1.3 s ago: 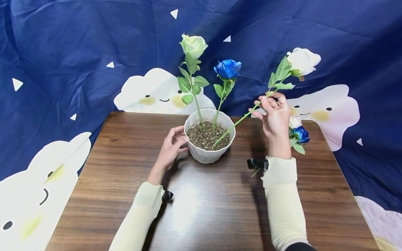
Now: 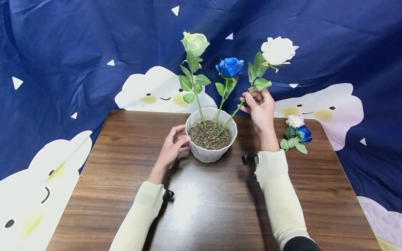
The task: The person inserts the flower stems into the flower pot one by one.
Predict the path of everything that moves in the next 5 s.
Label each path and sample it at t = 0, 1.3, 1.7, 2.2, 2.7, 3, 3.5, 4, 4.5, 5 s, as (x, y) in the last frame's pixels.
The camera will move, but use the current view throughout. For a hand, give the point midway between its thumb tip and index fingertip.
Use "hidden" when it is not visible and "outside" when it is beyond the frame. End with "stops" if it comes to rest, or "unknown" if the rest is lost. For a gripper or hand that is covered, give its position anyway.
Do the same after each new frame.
white rose: (256, 82) (224, 84) (222, 83) (222, 85) (220, 85) (219, 82) stops
right hand: (252, 92) (226, 96) (224, 98) (224, 101) (222, 102) (234, 100) (258, 106) (285, 121) (293, 144) (287, 151)

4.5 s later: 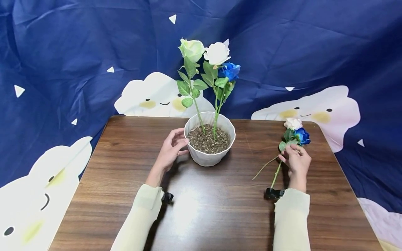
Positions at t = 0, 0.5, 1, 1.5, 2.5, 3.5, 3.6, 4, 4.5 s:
blue rose: (288, 149) (289, 149) (287, 150) (285, 145) (290, 114) (269, 92) (266, 91) (248, 91) (228, 95)
right hand: (291, 146) (286, 153) (287, 154) (285, 146) (285, 118) (258, 103) (256, 103) (240, 105) (223, 109)

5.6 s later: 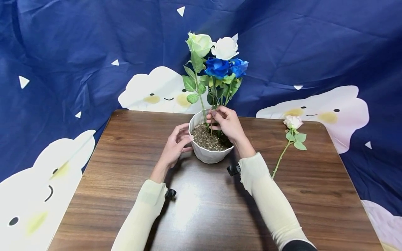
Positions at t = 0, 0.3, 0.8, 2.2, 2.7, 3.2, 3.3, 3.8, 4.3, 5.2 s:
pale pink rose: (288, 144) (288, 144) (288, 144) (288, 144) (288, 144) (292, 148) (292, 148) (293, 148) (291, 146) (308, 132)
right hand: (215, 113) (215, 114) (218, 112) (289, 131) (290, 145) (285, 148) (286, 149) (285, 154) (284, 147) (290, 133)

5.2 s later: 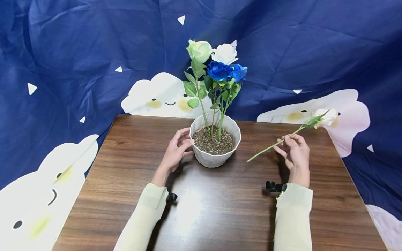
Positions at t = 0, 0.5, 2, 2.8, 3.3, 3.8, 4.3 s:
pale pink rose: (295, 132) (296, 121) (281, 90) (246, 95) (235, 98) (226, 101) (223, 102)
right hand: (291, 136) (293, 125) (267, 106) (238, 111) (231, 114) (227, 119) (224, 122)

